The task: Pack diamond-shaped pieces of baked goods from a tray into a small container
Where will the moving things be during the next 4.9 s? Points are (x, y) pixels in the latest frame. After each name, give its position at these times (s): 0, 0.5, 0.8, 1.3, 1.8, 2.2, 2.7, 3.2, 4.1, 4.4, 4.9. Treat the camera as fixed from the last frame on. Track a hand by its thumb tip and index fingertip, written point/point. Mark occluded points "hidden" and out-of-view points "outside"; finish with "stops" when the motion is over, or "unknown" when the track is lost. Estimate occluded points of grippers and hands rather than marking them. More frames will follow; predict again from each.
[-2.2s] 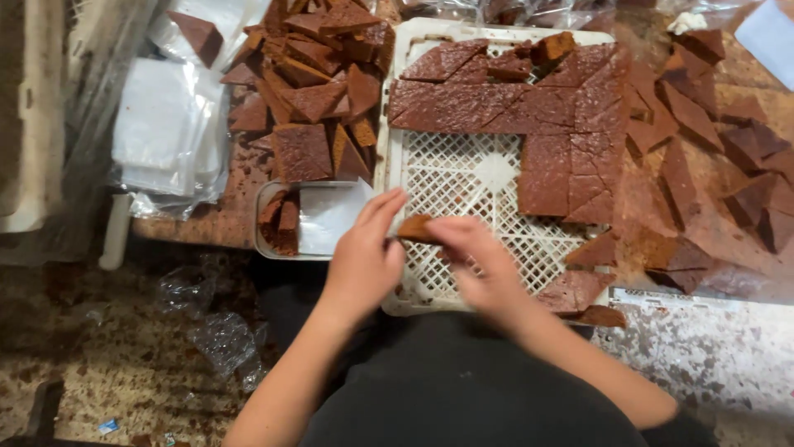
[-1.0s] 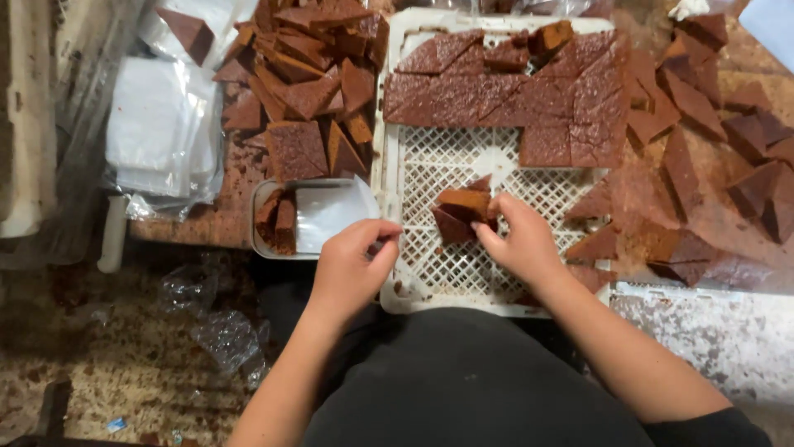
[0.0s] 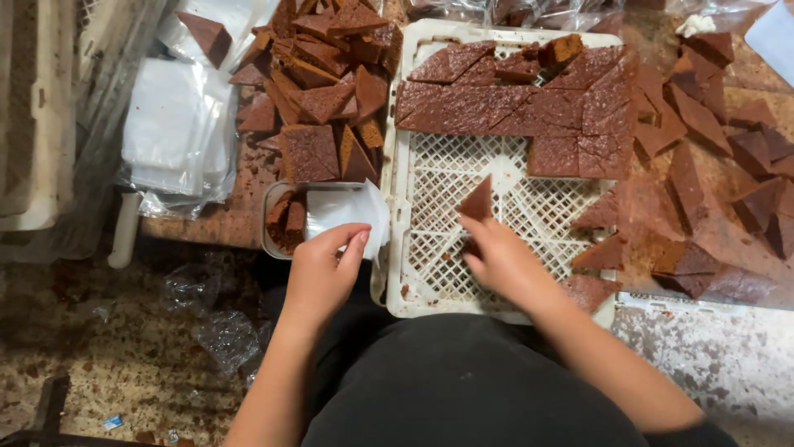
brown cake wedge: (473, 246) (417, 217) hidden hidden hidden hidden hidden hidden hidden hidden hidden
brown cake triangle: (476, 201) (476, 201) (476, 201) (415, 215) hidden hidden hidden hidden hidden hidden hidden
brown cake triangle: (598, 214) (598, 214) (598, 214) (598, 214) (598, 214) (477, 221) hidden hidden hidden hidden hidden
brown cake triangle: (600, 256) (600, 256) (600, 256) (600, 256) (600, 256) (600, 256) (600, 256) (548, 227) hidden hidden hidden
brown cake triangle: (566, 300) (566, 300) (566, 300) (566, 300) (566, 300) (566, 300) (566, 300) (566, 300) (553, 301) (518, 225) (513, 211)
brown cake wedge: (593, 292) (593, 292) (593, 292) (593, 292) (593, 292) (593, 292) (593, 292) (589, 293) (585, 294) (534, 263) (471, 265)
small clear plastic bag: (370, 217) (432, 208) hidden hidden hidden hidden hidden hidden hidden hidden hidden
small clear plastic bag: hidden hidden hidden hidden (367, 217) (382, 227) (571, 184) hidden hidden hidden hidden
small clear plastic bag: hidden hidden hidden hidden hidden hidden hidden hidden (370, 220) (377, 233) (454, 230)
left hand: (366, 235)/(370, 232) (451, 268)/(476, 240) (370, 241)/(372, 229) (384, 236)/(393, 189) (370, 245)/(368, 228) (385, 244)/(394, 226) (399, 259)/(420, 235) (391, 241)/(395, 236) (381, 243)/(366, 246) (385, 239)/(390, 230) (449, 255)/(471, 218)
right hand: (469, 265)/(459, 226) (454, 263)/(443, 270) (567, 139)/(568, 114) (430, 240)/(412, 208) (656, 156)/(693, 122) (483, 240)/(493, 206) (601, 217)/(589, 164) (533, 234)/(526, 226) (590, 313)/(570, 283) (537, 270)/(531, 241) (459, 268)/(466, 252)

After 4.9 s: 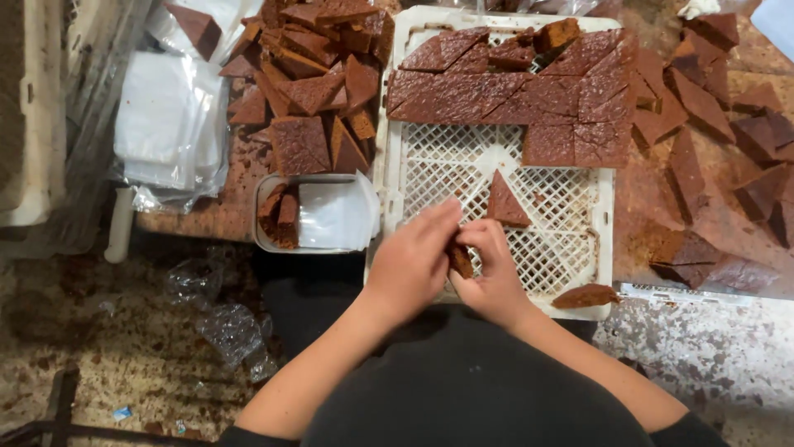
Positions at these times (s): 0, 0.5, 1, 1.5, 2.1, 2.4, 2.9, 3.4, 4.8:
brown cake triangle: (505, 202) (505, 202) (505, 202) (491, 208) (464, 237) (531, 240) hidden hidden hidden
brown cake wedge: (460, 258) (444, 224) hidden hidden hidden hidden hidden hidden hidden
thin brown cake wedge: (586, 297) (586, 297) (586, 297) (586, 297) (586, 297) (586, 297) (582, 304) (504, 317) hidden
small clear plastic bag: (444, 223) (435, 212) (477, 287) hidden hidden hidden hidden hidden hidden
small clear plastic bag: hidden hidden hidden (358, 214) (449, 213) (531, 242) hidden hidden hidden
left hand: (439, 249)/(461, 211) (469, 264)/(484, 245) (461, 309)/(485, 297) (357, 229)/(361, 223) (433, 260)/(456, 217) (421, 271)/(449, 252) (355, 234)/(360, 228) (381, 246)/(398, 222) (373, 233)/(363, 234)
right hand: (451, 262)/(458, 245) (473, 259)/(469, 257) (472, 281)/(456, 260) (488, 232)/(504, 205) (458, 261)/(474, 244) (581, 244)/(595, 210) (573, 277)/(582, 300) (506, 319)/(508, 306) (537, 168)/(525, 159)

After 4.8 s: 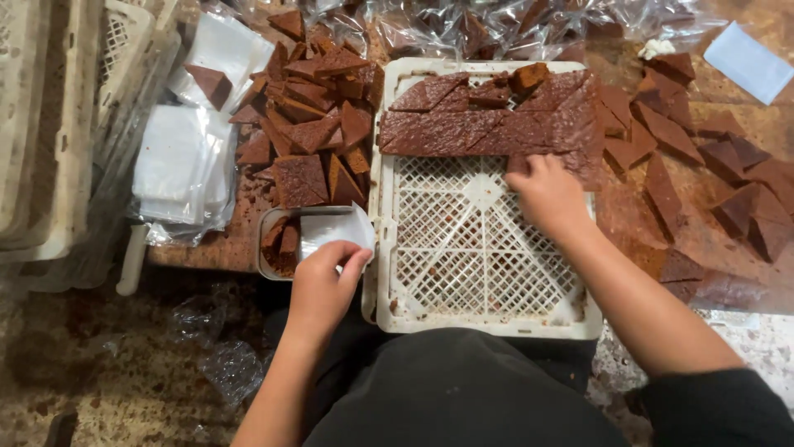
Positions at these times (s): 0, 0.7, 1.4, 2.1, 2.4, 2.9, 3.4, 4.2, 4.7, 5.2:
brown cake wedge: (521, 165) (449, 234) hidden hidden hidden hidden hidden hidden hidden hidden
brown cake triangle: hidden (460, 207) (460, 207) (432, 258) (498, 245) hidden hidden hidden hidden hidden
brown cake wedge: hidden (573, 171) (573, 171) (573, 171) (573, 171) (502, 203) (419, 234) hidden hidden hidden
brown cake wedge: hidden hidden hidden hidden hidden hidden hidden (419, 230) (554, 87) hidden
small clear plastic bag: hidden hidden (358, 237) (422, 242) (501, 267) hidden hidden hidden hidden hidden
small clear plastic bag: hidden hidden hidden hidden hidden (362, 233) (425, 228) hidden hidden hidden
small clear plastic bag: hidden hidden hidden hidden hidden hidden hidden (368, 227) (553, 68) hidden
left hand: (372, 252)/(362, 254) (391, 278)/(408, 236) (372, 261)/(361, 260) (414, 265)/(436, 231) (400, 270)/(426, 252) (366, 263)/(374, 252) (427, 276)/(459, 241) (367, 256)/(381, 225) (364, 241)/(375, 226) (353, 255)/(357, 254)
right hand: (524, 188)/(512, 180) (471, 260)/(464, 238) (460, 189)/(465, 174) (433, 278)/(425, 256) (504, 260)/(483, 247) (495, 228)/(494, 203) (451, 270)/(453, 238) (434, 246)/(424, 220) (516, 150)/(509, 119) (565, 93)/(571, 80)

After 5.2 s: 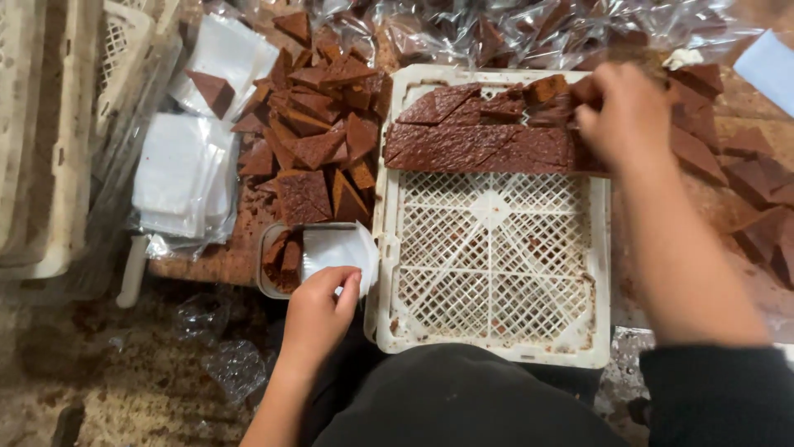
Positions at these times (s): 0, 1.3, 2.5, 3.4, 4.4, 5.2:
brown cake wedge: (583, 94) (490, 235) hidden hidden hidden hidden
brown cake wedge: hidden (598, 148) (621, 133) hidden hidden hidden
brown cake wedge: hidden (581, 153) (581, 153) (589, 139) hidden hidden
brown cake wedge: hidden hidden hidden (555, 156) (552, 160) (455, 234)
small clear plastic bag: hidden hidden hidden hidden (361, 258) (450, 247)
left hand: (354, 279)/(359, 276) (342, 272)/(350, 262) (366, 279)/(374, 269) (364, 274)/(361, 275) (374, 281)/(364, 276) (440, 302)/(464, 286)
right hand: (583, 114)/(590, 100) (494, 262)/(496, 225) (604, 168)/(650, 138) (566, 155)/(602, 133) (529, 167)/(565, 156) (453, 257)/(437, 223)

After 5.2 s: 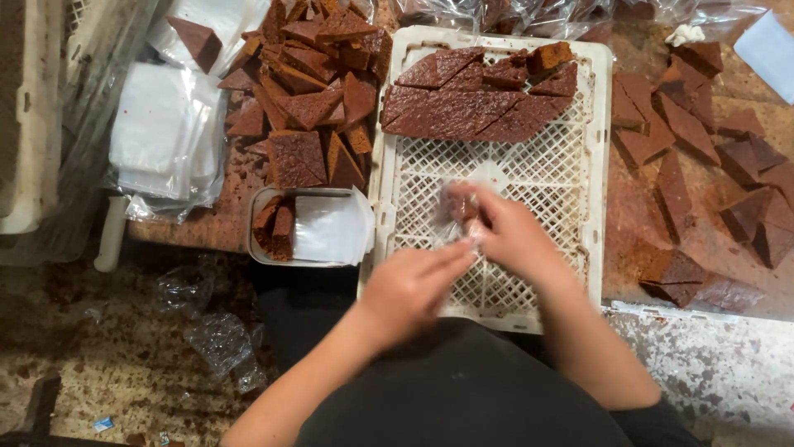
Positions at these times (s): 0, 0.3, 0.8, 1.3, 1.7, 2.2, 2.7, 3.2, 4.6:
brown cake diamond: (531, 117) (531, 117) (476, 224) (458, 230) hidden hidden hidden hidden hidden
brown cake triangle: (506, 130) (506, 130) (506, 130) (506, 130) (506, 130) (469, 214) (453, 249) (564, 159) hidden
brown cake wedge: (557, 82) (557, 82) (557, 82) (557, 82) (557, 82) (557, 82) (557, 82) (557, 82) (454, 247)
small clear plastic bag: hidden (360, 221) (400, 233) (475, 222) hidden hidden hidden hidden hidden
small clear plastic bag: hidden hidden hidden hidden (357, 222) (380, 233) (389, 220) (537, 157) hidden
left hand: (445, 273)/(470, 257) (354, 263)/(356, 261) (402, 260)/(422, 226) (477, 298)/(505, 277) (352, 265)/(355, 261) (365, 259)/(398, 233) (379, 237)/(402, 206) (389, 238)/(391, 222) (410, 251)/(428, 204)
right hand: (458, 229)/(442, 194) (562, 130)/(549, 70) (515, 250)/(482, 199) (484, 230)/(480, 199) (625, 129)/(711, 101) (470, 226)/(466, 187) (473, 259)/(454, 240) (566, 158)/(592, 113) (454, 266)/(427, 236)

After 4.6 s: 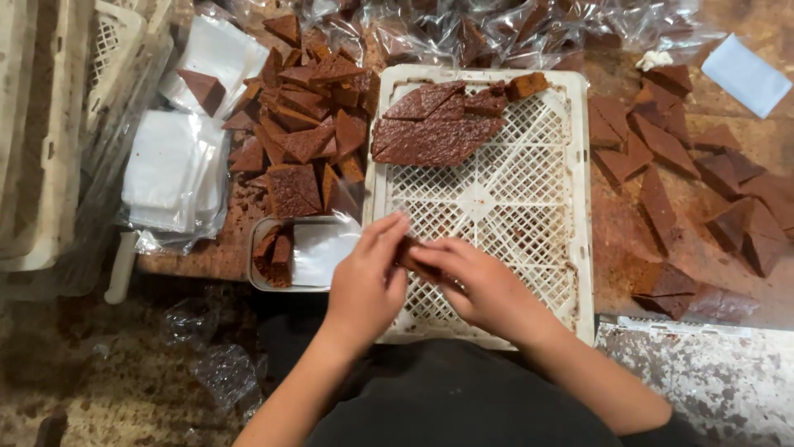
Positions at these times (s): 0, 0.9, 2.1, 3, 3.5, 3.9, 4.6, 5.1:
dark brown cake wedge: (486, 102) (486, 102) (528, 94) hidden hidden hidden hidden hidden
brown cake diamond: (474, 134) (474, 134) (474, 134) (474, 134) (454, 209) (425, 246) hidden hidden
bunch of brown cake wedges: hidden hidden hidden (419, 141) (419, 141) (419, 141) (419, 141) (442, 198)
small clear plastic bag: hidden hidden hidden (349, 243) (373, 240) (406, 221) hidden hidden
left hand: (396, 268)/(409, 222) (344, 274)/(358, 244) (346, 267)/(358, 240) (352, 283)/(349, 284) (373, 266)/(388, 235) (404, 253)/(415, 212) (353, 275)/(352, 274) (349, 270)/(352, 260)
right hand: (439, 280)/(410, 253) (510, 104)/(532, 64) (517, 116)/(539, 64) (560, 89)/(580, 72) (474, 211)/(454, 184) (431, 264)/(422, 246) (590, 99)/(575, 81) (459, 214)/(473, 186)

